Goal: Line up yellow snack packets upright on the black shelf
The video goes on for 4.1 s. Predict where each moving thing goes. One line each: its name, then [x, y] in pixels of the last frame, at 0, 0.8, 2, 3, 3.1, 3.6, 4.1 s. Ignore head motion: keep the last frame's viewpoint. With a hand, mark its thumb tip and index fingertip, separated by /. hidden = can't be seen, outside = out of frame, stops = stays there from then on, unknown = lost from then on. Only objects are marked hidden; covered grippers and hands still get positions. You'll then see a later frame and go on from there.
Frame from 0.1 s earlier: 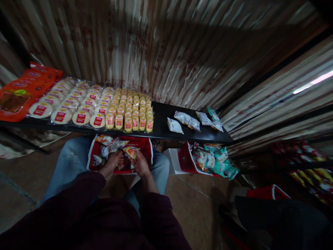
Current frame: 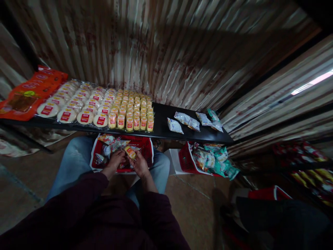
small yellow snack packet with red label: [130, 152] [127, 154] [130, 152] [131, 150] [130, 149] [125, 140] [121, 134]
left hand: [125, 151]/[126, 152] [124, 152]/[125, 152] [127, 154]/[127, 155] [126, 154]/[126, 151] [126, 154]/[126, 150] [122, 148]/[122, 143] [119, 143]/[119, 136]
right hand: [137, 151]/[134, 151] [133, 156]/[135, 150] [131, 157]/[133, 154] [133, 156]/[134, 150] [132, 155]/[133, 150] [127, 148]/[128, 143] [124, 141]/[125, 137]

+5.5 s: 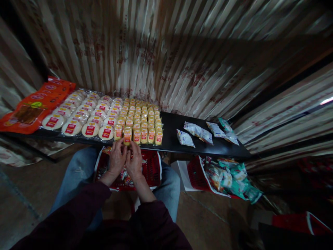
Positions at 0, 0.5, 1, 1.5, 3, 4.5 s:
left hand: [124, 147]/[125, 139] [126, 146]/[128, 140] [125, 145]/[127, 139] [126, 146]/[128, 139] [131, 143]/[128, 130] [137, 145]/[140, 135]
right hand: [130, 151]/[129, 141] [130, 153]/[128, 143] [131, 155]/[128, 145] [153, 142]/[160, 133] [144, 138]/[155, 130] [147, 138]/[156, 130]

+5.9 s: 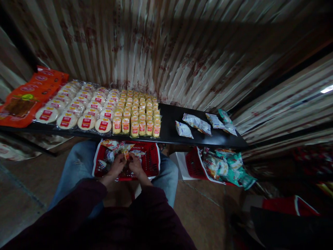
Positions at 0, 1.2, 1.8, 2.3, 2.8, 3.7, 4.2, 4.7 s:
small yellow snack packet with red label: [125, 154] [126, 146] [124, 140] [122, 136] [124, 130] [127, 129] stops
left hand: [126, 159]/[126, 155] [123, 151]/[121, 147] [125, 146]/[121, 141] [125, 140]/[119, 135] [128, 133]/[120, 125] [132, 134]/[123, 124] [135, 135]/[125, 124] [137, 135]/[127, 122]
right hand: [130, 162]/[127, 154] [129, 156]/[130, 147] [127, 151]/[127, 142] [129, 151]/[128, 141] [141, 150]/[140, 143] [154, 139]/[153, 132] [147, 129]/[155, 121] [145, 127]/[156, 118]

